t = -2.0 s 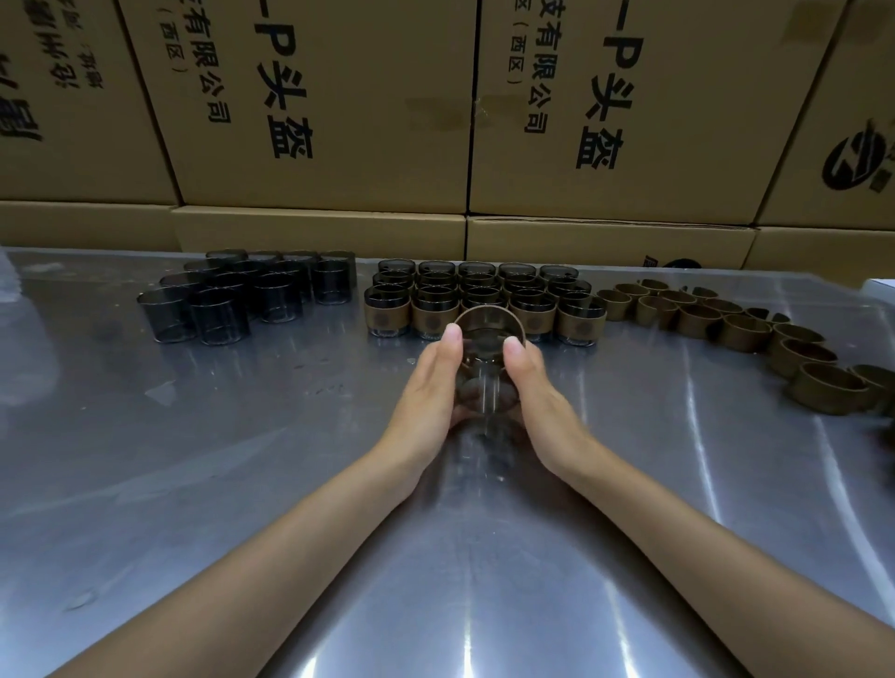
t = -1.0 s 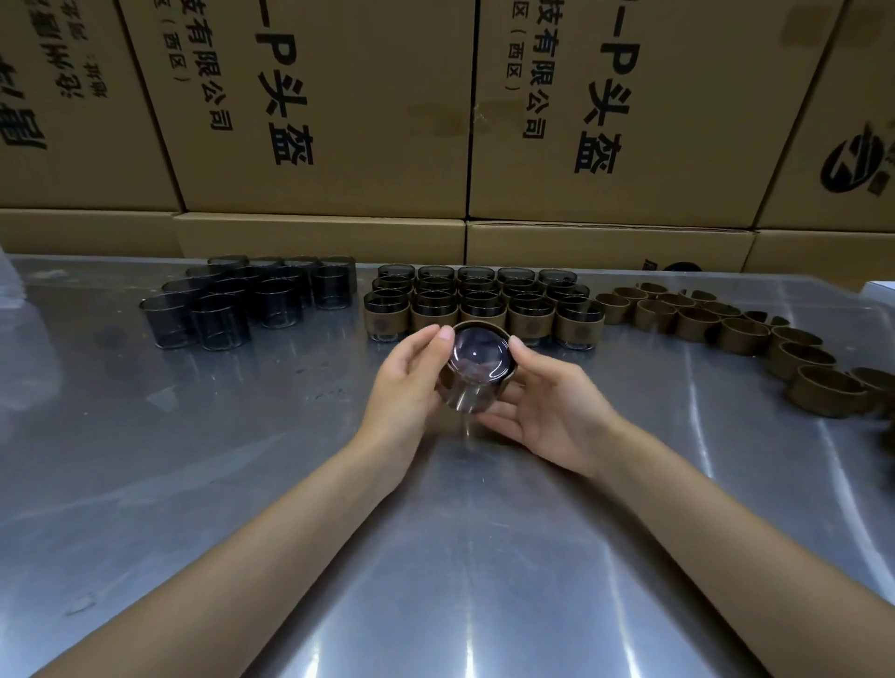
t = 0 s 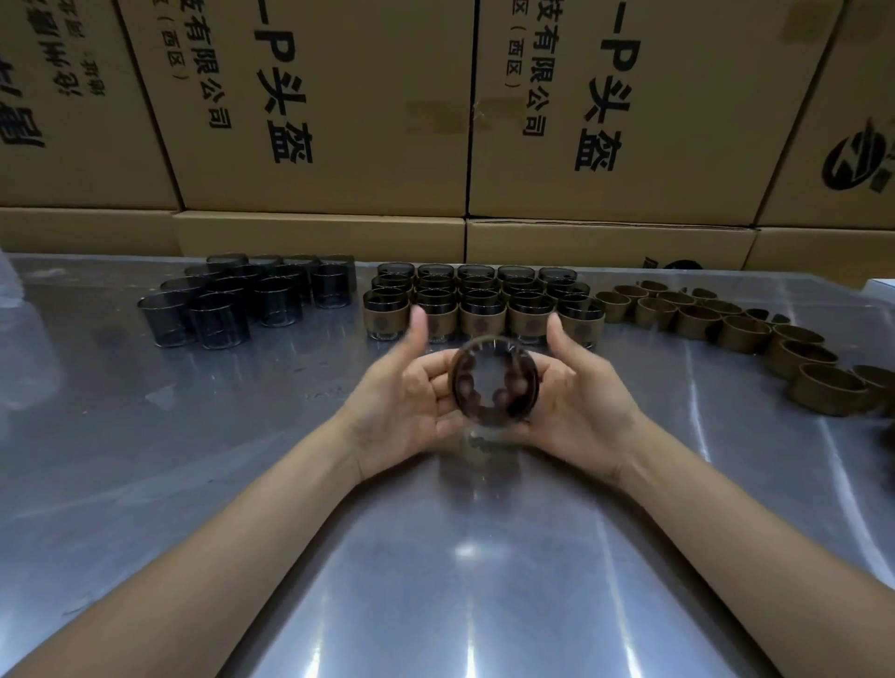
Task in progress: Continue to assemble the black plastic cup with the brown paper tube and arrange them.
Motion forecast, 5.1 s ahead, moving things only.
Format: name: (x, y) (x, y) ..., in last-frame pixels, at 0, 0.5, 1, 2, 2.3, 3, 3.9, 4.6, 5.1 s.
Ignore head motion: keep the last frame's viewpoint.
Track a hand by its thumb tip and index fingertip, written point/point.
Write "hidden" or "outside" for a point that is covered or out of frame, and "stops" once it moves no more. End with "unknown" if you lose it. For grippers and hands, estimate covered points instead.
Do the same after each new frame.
black translucent plastic cup: (494, 380) (490, 416) (498, 411) (389, 341) (386, 337) stops
brown paper tube sleeve: (494, 377) (490, 404) (496, 404) (389, 345) stops
black translucent plastic cup: (220, 319) (220, 319) (220, 319) (220, 319) (220, 319) (220, 319) (328, 359) (482, 371) (471, 383)
left hand: (441, 307)/(499, 362) (449, 321)/(463, 399) (530, 417)/(498, 399) (395, 348)/(363, 310) (393, 341)/(357, 301) (313, 358)/(303, 313) (350, 388)/(336, 381) (513, 389)/(481, 313) (517, 357)/(492, 350)
right hand: (526, 317)/(472, 357) (524, 307)/(530, 385) (525, 323)/(525, 406) (507, 350)/(491, 377) (504, 351)/(490, 377) (504, 356)/(489, 376) (494, 368)/(486, 378) (460, 413)/(467, 350) (445, 428)/(444, 363)

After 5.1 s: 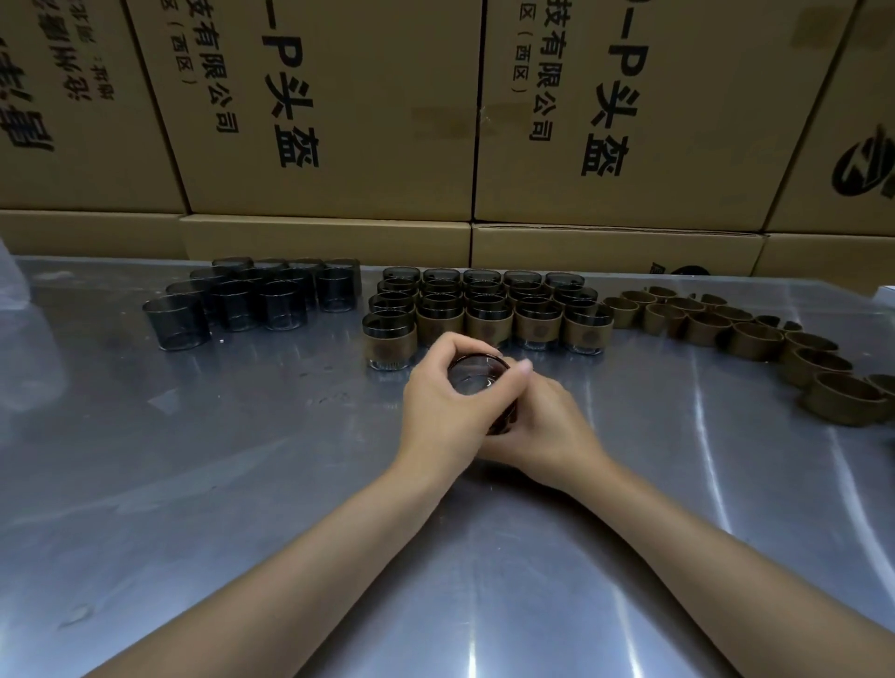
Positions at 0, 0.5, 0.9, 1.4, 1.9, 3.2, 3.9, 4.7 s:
black translucent plastic cup: (482, 391) (497, 373) (502, 374) (491, 391) (520, 346) (545, 378) (493, 379) (483, 369)
left hand: (526, 364)/(501, 357) (473, 340)/(511, 329) (506, 397)/(516, 335) (505, 342)/(500, 357) (531, 391)/(499, 314) (536, 405)/(551, 333) (459, 322)/(492, 332) (478, 410)/(473, 331)
right hand: (453, 436)/(451, 369) (455, 409)/(462, 364) (465, 410)/(467, 376) (455, 427)/(464, 359) (513, 329)/(472, 345) (524, 349)/(484, 380) (511, 335)/(475, 351) (499, 334)/(470, 361)

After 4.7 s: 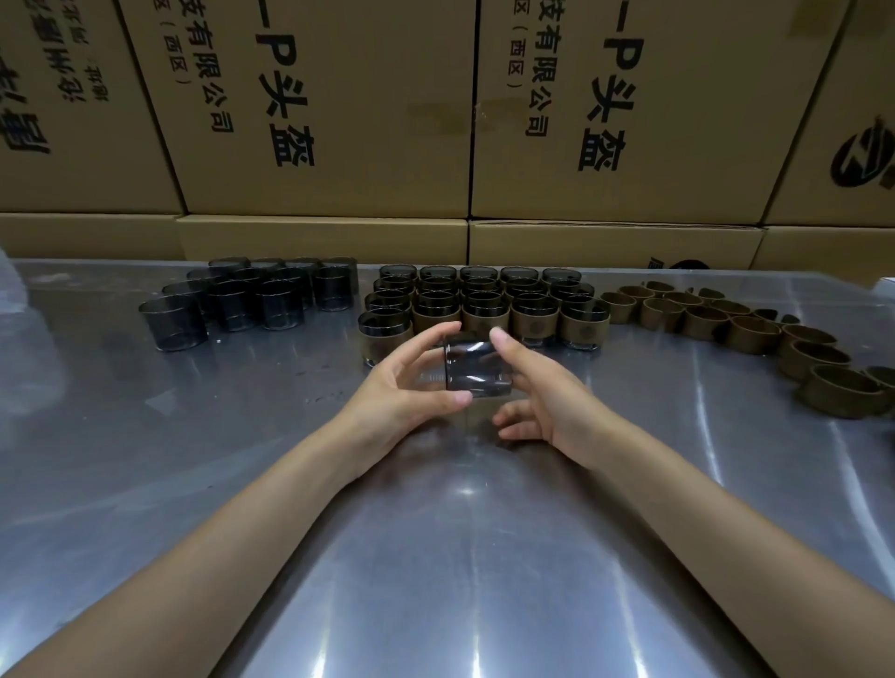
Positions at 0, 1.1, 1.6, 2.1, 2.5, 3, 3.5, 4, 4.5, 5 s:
black translucent plastic cup: (477, 366) (477, 373) (480, 386) (487, 399) (487, 399) (487, 399) (487, 399) (487, 399) (488, 392) (489, 384)
brown paper tube sleeve: (661, 315) (661, 315) (661, 315) (661, 315) (631, 319) (591, 324) (549, 330) (501, 361) (493, 352) (491, 341)
left hand: (473, 407)/(468, 328) (494, 360)/(468, 356) (496, 406)/(475, 356) (480, 340)/(484, 352) (446, 337)/(474, 348) (437, 332)/(462, 344) (454, 345)/(465, 350) (485, 352)/(504, 350) (481, 346)/(490, 345) (472, 337)/(483, 330)
right hand: (493, 331)/(465, 358) (488, 389)/(487, 340) (467, 426)/(482, 340) (584, 347)/(588, 328) (639, 329)/(642, 321) (653, 315)/(651, 300) (523, 345)/(531, 343) (466, 389)/(480, 380) (502, 356)/(489, 337) (502, 345)/(484, 323)

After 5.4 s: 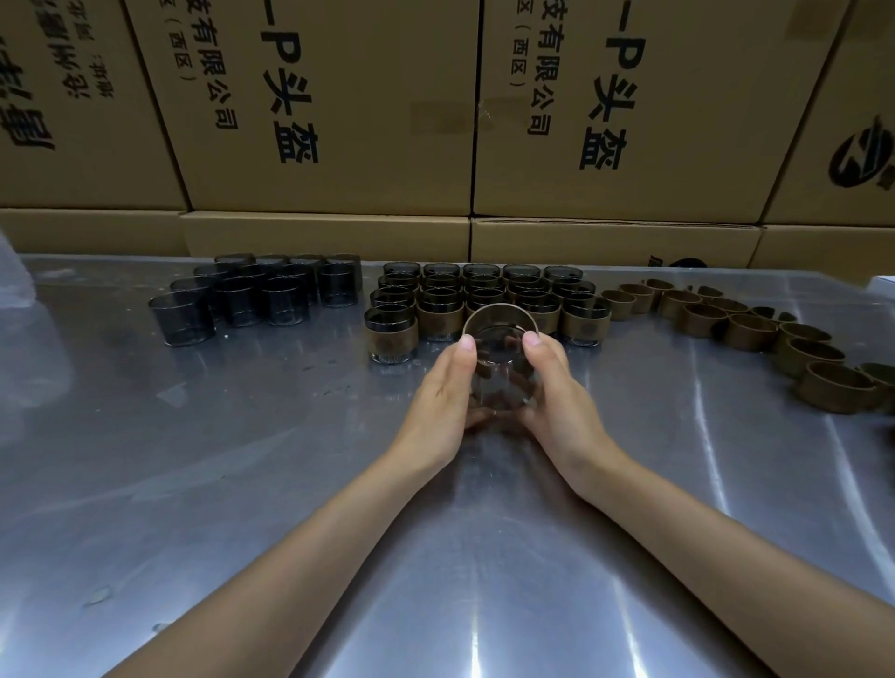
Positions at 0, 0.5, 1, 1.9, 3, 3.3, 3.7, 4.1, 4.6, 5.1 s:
black translucent plastic cup: (501, 372) (505, 368) (498, 368) (509, 412) (482, 407) (463, 374) (449, 335) (443, 331) (442, 332) (448, 323)
brown paper tube sleeve: (499, 335) (504, 350) (502, 351) (508, 391) (481, 401) (463, 382) (449, 343) (443, 339) stops
left hand: (470, 335)/(501, 335) (473, 339)/(501, 342) (480, 340)/(494, 358) (471, 320)/(495, 379) (448, 326)/(464, 390) (403, 324)/(415, 318) (399, 345)/(351, 303) (399, 342)/(364, 307) (397, 344)/(363, 307) (342, 330)/(328, 313)
right hand: (518, 335)/(504, 330) (530, 332)/(526, 315) (525, 363)/(493, 357) (532, 321)/(507, 376) (490, 358)/(498, 394) (457, 387)/(474, 368) (447, 340)/(478, 307) (440, 336)/(471, 321) (440, 336)/(470, 326) (474, 352)/(472, 354)

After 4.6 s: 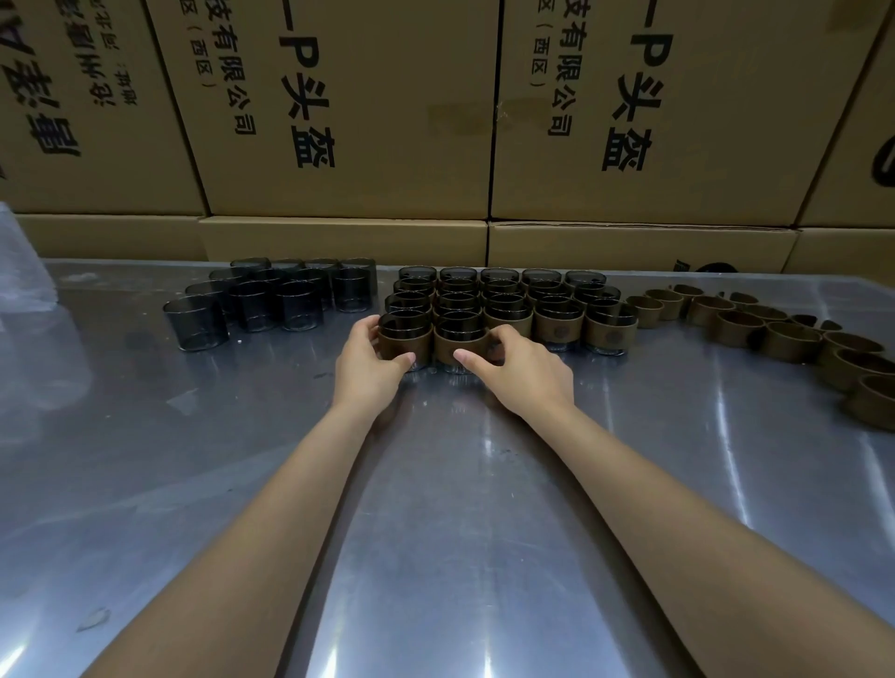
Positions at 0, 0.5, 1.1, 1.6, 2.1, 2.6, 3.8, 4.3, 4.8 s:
black translucent plastic cup: (299, 305) (299, 305) (302, 310) (402, 386) (500, 376) (488, 398) (477, 401) (506, 392) (511, 371)
left hand: (412, 351)/(377, 313) (356, 336)/(342, 319) (343, 340)/(326, 349) (441, 421)/(418, 438) (521, 381)/(491, 345) (522, 381)/(491, 364) (496, 345)/(481, 357) (460, 332)/(524, 368) (451, 330)/(501, 351)
right hand: (456, 343)/(488, 333) (492, 360)/(490, 362) (489, 360)/(485, 367) (449, 437)/(456, 373) (471, 418)/(491, 344) (458, 447)/(481, 375) (450, 448)/(475, 376) (464, 420)/(491, 341) (473, 406)/(502, 333)

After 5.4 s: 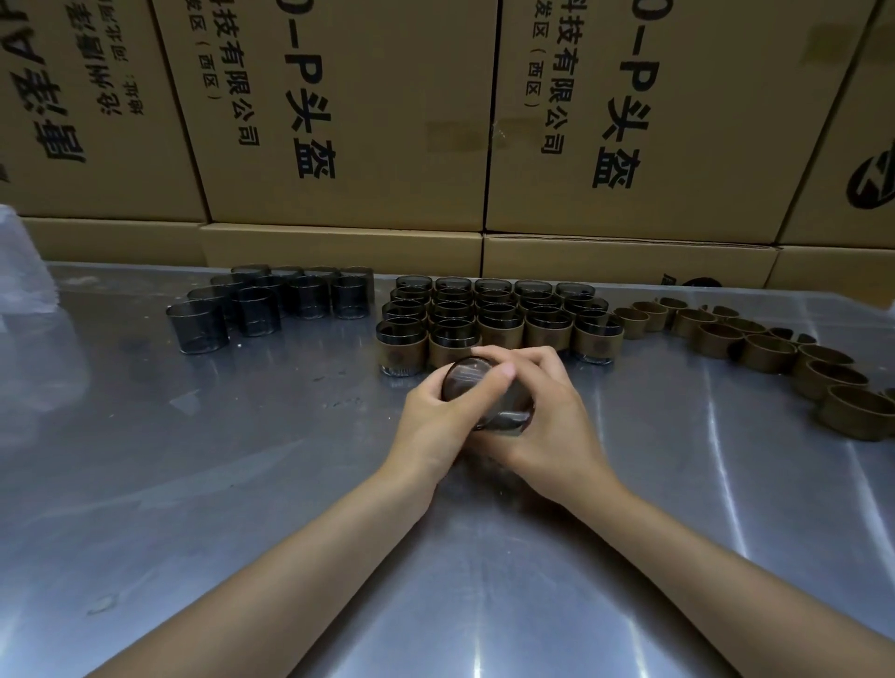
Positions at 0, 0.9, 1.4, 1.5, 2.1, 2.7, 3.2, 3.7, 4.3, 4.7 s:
black translucent plastic cup: (487, 396) (486, 397) (493, 392) (495, 389) (499, 381) (491, 382) (493, 384) (495, 384) (511, 414) (512, 414)
left hand: (507, 369)/(503, 367) (461, 349)/(475, 366) (511, 366)/(481, 358) (522, 385)/(486, 358) (502, 398)/(481, 338) (484, 405)/(482, 344) (490, 354)/(498, 373) (477, 408)/(468, 340) (506, 424)/(492, 356) (478, 365)/(487, 358)
right hand: (464, 429)/(472, 347) (458, 441)/(467, 354) (470, 425)/(479, 342) (481, 421)/(486, 336) (503, 368)/(501, 354) (514, 347)/(487, 364) (511, 401)/(501, 339) (501, 394)/(492, 365) (513, 419)/(494, 363) (611, 357)/(605, 346)

